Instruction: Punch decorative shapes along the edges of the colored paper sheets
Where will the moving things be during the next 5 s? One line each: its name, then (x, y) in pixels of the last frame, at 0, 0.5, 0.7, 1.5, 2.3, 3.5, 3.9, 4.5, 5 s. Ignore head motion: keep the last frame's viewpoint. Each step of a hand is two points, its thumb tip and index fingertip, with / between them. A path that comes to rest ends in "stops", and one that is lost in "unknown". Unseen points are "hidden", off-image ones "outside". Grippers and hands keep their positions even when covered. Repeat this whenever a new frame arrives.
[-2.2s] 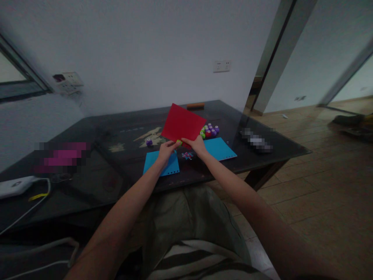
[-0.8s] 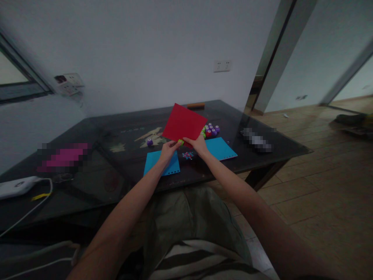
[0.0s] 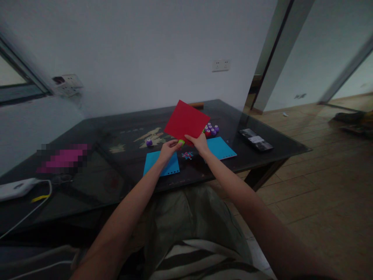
red paper sheet: (186, 122) (191, 120) (192, 120) (196, 119) (225, 119) (220, 119) (217, 122) (203, 132) (207, 135)
green craft punch: (181, 142) (184, 145) (184, 147) (181, 143) (185, 139) (190, 133) stops
left hand: (183, 144)/(182, 142) (184, 145)/(185, 143) (185, 147)/(187, 146) (179, 142)/(183, 140) (188, 140)/(187, 139) (191, 134)/(191, 131) (192, 135)/(191, 132) (190, 137)/(190, 138) (194, 140)/(193, 138)
right hand: (185, 135)/(189, 128) (188, 132)/(192, 127) (188, 132)/(192, 127) (192, 130)/(195, 126) (222, 128)/(225, 125) (219, 130)/(220, 127) (218, 131)/(219, 128) (210, 138)/(209, 135) (217, 133)/(219, 129)

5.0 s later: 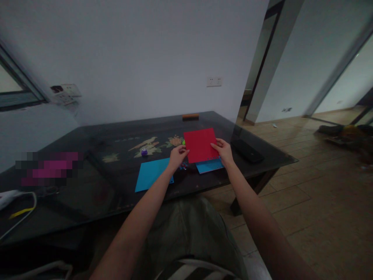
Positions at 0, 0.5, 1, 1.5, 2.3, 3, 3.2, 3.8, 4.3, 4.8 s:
red paper sheet: (202, 145) (208, 154) (209, 158) stops
left hand: (189, 151)/(188, 148) (196, 158)/(197, 158) (197, 162)/(199, 161) (197, 162)/(199, 162) (199, 163)/(200, 160) (194, 159)/(195, 151) (194, 159)/(196, 151) (194, 160)/(196, 154) (157, 154)/(160, 152) (148, 162)/(148, 160)
right hand: (211, 144)/(213, 140) (216, 150)/(217, 146) (218, 153)/(218, 149) (218, 155)/(219, 152) (219, 155)/(218, 152) (219, 155)/(218, 152) (219, 155)/(218, 152) (219, 155)/(218, 152) (215, 149)/(213, 146) (164, 159)/(165, 154)

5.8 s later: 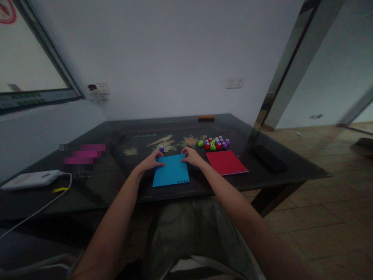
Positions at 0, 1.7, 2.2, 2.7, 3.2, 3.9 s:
blue paper sheet: (171, 170) (145, 133) (138, 134) (147, 135) (159, 135) (179, 137)
purple craft punch: (161, 150) (161, 150) (166, 152) (171, 153) (185, 151) (196, 153)
left hand: (165, 164)/(164, 158) (156, 145)/(155, 145) (151, 144)/(150, 145) (157, 146)/(156, 147) (165, 148)/(166, 151) (183, 152)/(183, 157)
right hand: (182, 162)/(182, 155) (173, 147)/(174, 151) unknown

